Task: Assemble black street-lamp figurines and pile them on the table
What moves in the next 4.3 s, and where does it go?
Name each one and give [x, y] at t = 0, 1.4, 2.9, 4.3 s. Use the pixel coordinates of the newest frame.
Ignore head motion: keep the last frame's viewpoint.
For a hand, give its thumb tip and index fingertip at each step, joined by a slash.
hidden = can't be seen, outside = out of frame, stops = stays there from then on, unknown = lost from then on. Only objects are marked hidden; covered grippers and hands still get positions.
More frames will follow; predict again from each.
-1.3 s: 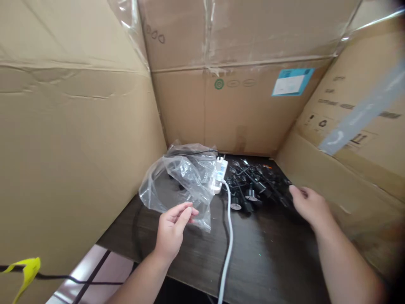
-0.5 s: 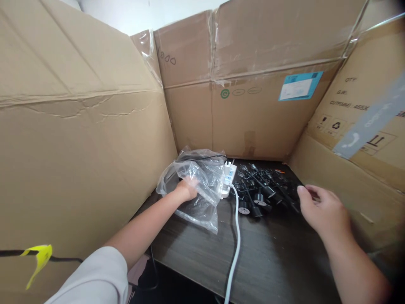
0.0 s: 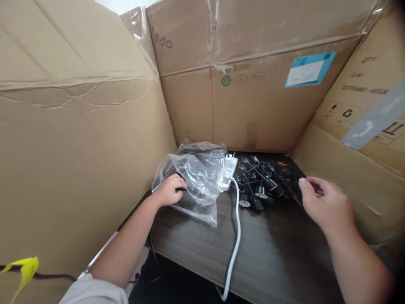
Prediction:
black three-lantern street-lamp figurine: [181, 187] [229, 224] [224, 225] [225, 222]
left hand: [181, 192]/[188, 192] [231, 234]/[236, 241] [223, 223]/[231, 231] [226, 222]/[228, 236]
right hand: [301, 181]/[303, 180] [231, 222]/[236, 236] [230, 218]/[237, 235] [230, 222]/[235, 237]

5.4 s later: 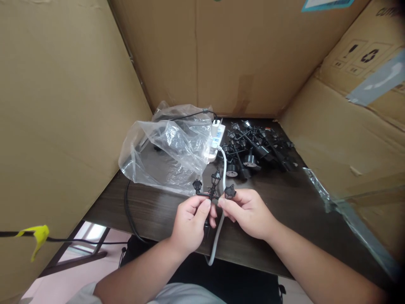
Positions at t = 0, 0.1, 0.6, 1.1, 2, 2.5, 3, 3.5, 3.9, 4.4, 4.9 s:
black three-lantern street-lamp figurine: [211, 199] [211, 200] [213, 202] [216, 203] [217, 211] [209, 197] [259, 158] [205, 192] [205, 193] [211, 184] hidden
left hand: [212, 199]/[214, 213] [211, 200]/[216, 212] [214, 202]/[218, 224] [206, 200]/[211, 200] [210, 214]/[217, 217] unknown
right hand: [218, 199]/[224, 219] [217, 199]/[227, 218] [215, 201]/[227, 220] [222, 203]/[229, 219] [228, 216]/[242, 232] [210, 227]/[207, 206] [259, 171]/[260, 160] [228, 201]/[218, 189] [228, 203]/[218, 191] [233, 196]/[227, 183] unknown

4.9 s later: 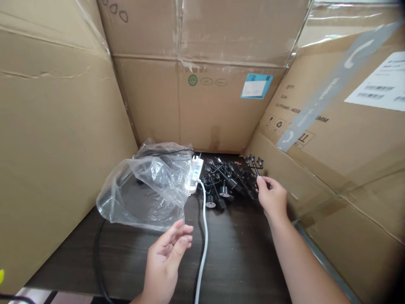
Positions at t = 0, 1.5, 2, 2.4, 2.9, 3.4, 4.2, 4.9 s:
black three-lantern street-lamp figurine: hidden hidden [153, 195] [137, 205] [188, 233] [193, 236] [192, 236] [193, 231]
left hand: [185, 238]/[182, 221] [158, 182]/[157, 177] [145, 194]/[151, 193] [141, 205]/[143, 207] [193, 236]/[195, 252] [198, 235]/[199, 252] [195, 234]/[196, 251] [197, 231]/[199, 246]

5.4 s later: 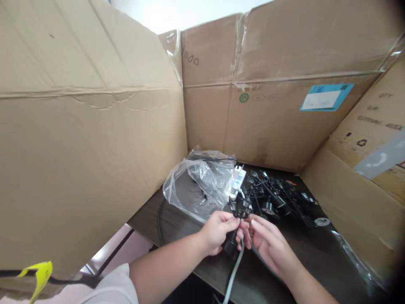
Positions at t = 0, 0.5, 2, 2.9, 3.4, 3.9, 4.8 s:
black three-lantern street-lamp figurine: [237, 223] [237, 223] [236, 227] [240, 234] [237, 231] [235, 232] [242, 230]
left hand: [243, 217]/[244, 229] [243, 223]/[238, 224] [241, 229]/[239, 233] [235, 223]/[235, 230] [233, 221]/[234, 229] [234, 221]/[233, 232] [236, 226]/[240, 232]
right hand: [249, 220]/[243, 220] [243, 218]/[244, 229] [240, 223]/[248, 240] [243, 226]/[249, 241] [241, 224]/[249, 243] [241, 226]/[250, 245] [247, 229]/[248, 241]

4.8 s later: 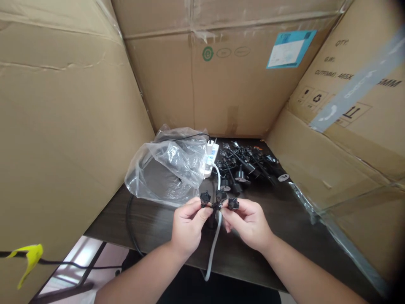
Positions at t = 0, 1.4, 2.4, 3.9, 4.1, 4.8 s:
black three-lantern street-lamp figurine: [217, 208] [203, 196] [256, 153] [266, 175] stops
left hand: [211, 207]/[215, 212] [197, 196]/[196, 196] [196, 195]/[194, 186] [176, 169]/[180, 167] [180, 169]/[180, 166] [174, 167]/[181, 167]
right hand: [221, 208]/[223, 219] [208, 225]/[209, 201] [257, 178]/[261, 165] [275, 166]/[278, 165] stops

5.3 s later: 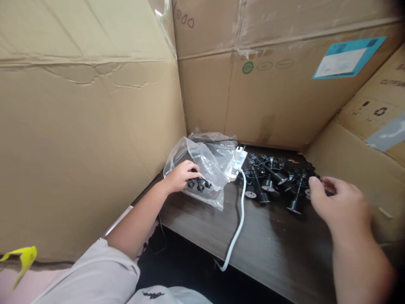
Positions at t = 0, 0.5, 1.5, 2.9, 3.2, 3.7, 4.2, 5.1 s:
black three-lantern street-lamp figurine: [197, 182] [192, 183] [231, 208] [229, 206] [229, 206] [232, 206] stops
left hand: [195, 179]/[203, 179] [195, 188]/[198, 190] [232, 207]/[233, 215] [231, 205]/[233, 208] [228, 208]/[228, 204] [234, 210]/[235, 214] [231, 210]/[236, 216] [233, 212]/[235, 218]
right hand: [313, 180]/[317, 180] [309, 178]/[315, 175] [237, 206]/[237, 214] [232, 205]/[232, 204] [233, 215]/[235, 214] [238, 211]/[237, 219] [236, 209]/[237, 217] [235, 208]/[236, 218]

